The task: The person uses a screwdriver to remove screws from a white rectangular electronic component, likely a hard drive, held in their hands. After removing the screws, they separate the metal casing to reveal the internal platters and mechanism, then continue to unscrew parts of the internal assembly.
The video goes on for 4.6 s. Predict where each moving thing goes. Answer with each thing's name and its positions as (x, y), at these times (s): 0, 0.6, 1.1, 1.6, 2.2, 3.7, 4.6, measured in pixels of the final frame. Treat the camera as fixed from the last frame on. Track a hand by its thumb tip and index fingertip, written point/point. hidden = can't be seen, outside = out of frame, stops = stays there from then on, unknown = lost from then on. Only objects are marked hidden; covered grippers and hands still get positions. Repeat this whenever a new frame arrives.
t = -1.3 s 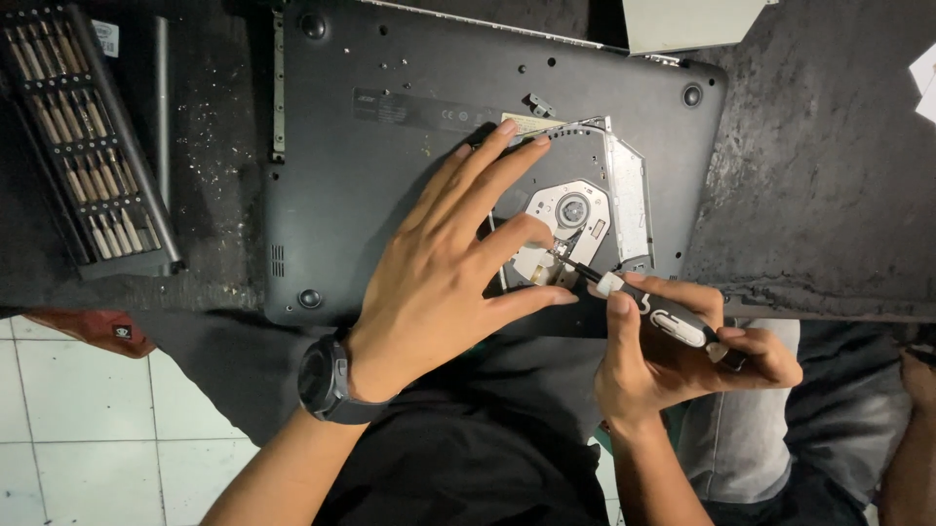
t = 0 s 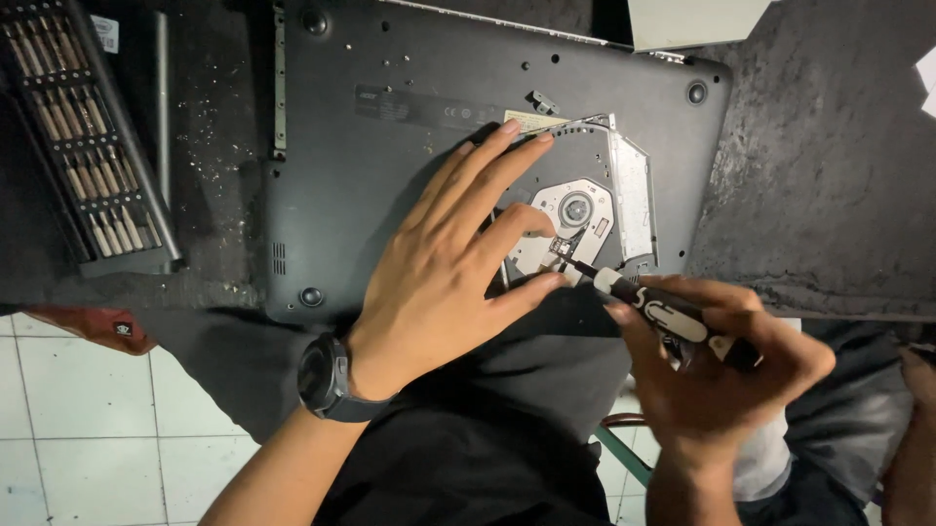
right hand: (607, 316)/(735, 327) (619, 304)/(671, 285) (630, 291)/(646, 282) (623, 297)/(649, 280) (623, 298)/(658, 288) (624, 295)/(658, 284) (624, 291)/(654, 278)

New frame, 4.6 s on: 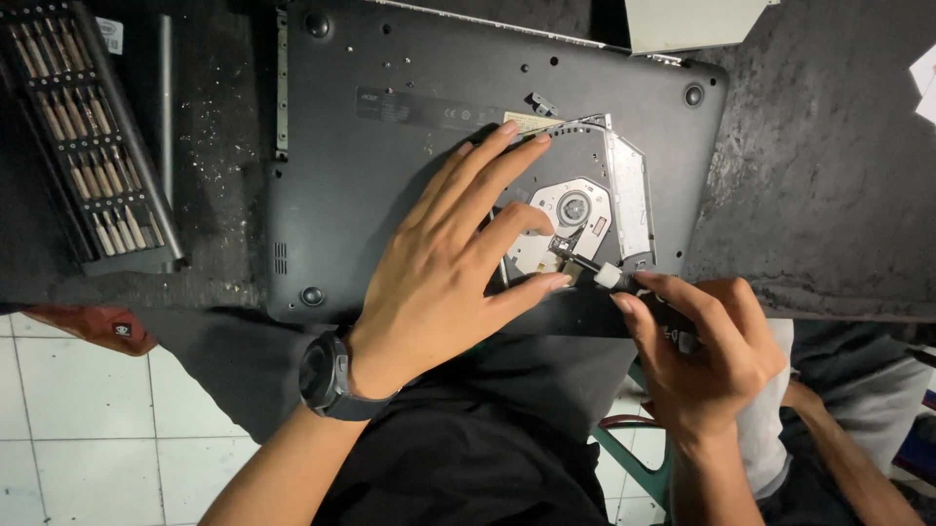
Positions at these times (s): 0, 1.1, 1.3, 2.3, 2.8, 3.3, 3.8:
black and white screwdriver: (638, 294) (637, 295) (637, 295) (646, 298) (638, 300) (628, 313) (628, 316)
right hand: (623, 291)/(653, 278) (621, 293)/(653, 281) (621, 294)/(652, 279) (635, 294)/(670, 287) (622, 288)/(657, 288) (599, 317)/(645, 300) (603, 309)/(645, 305)

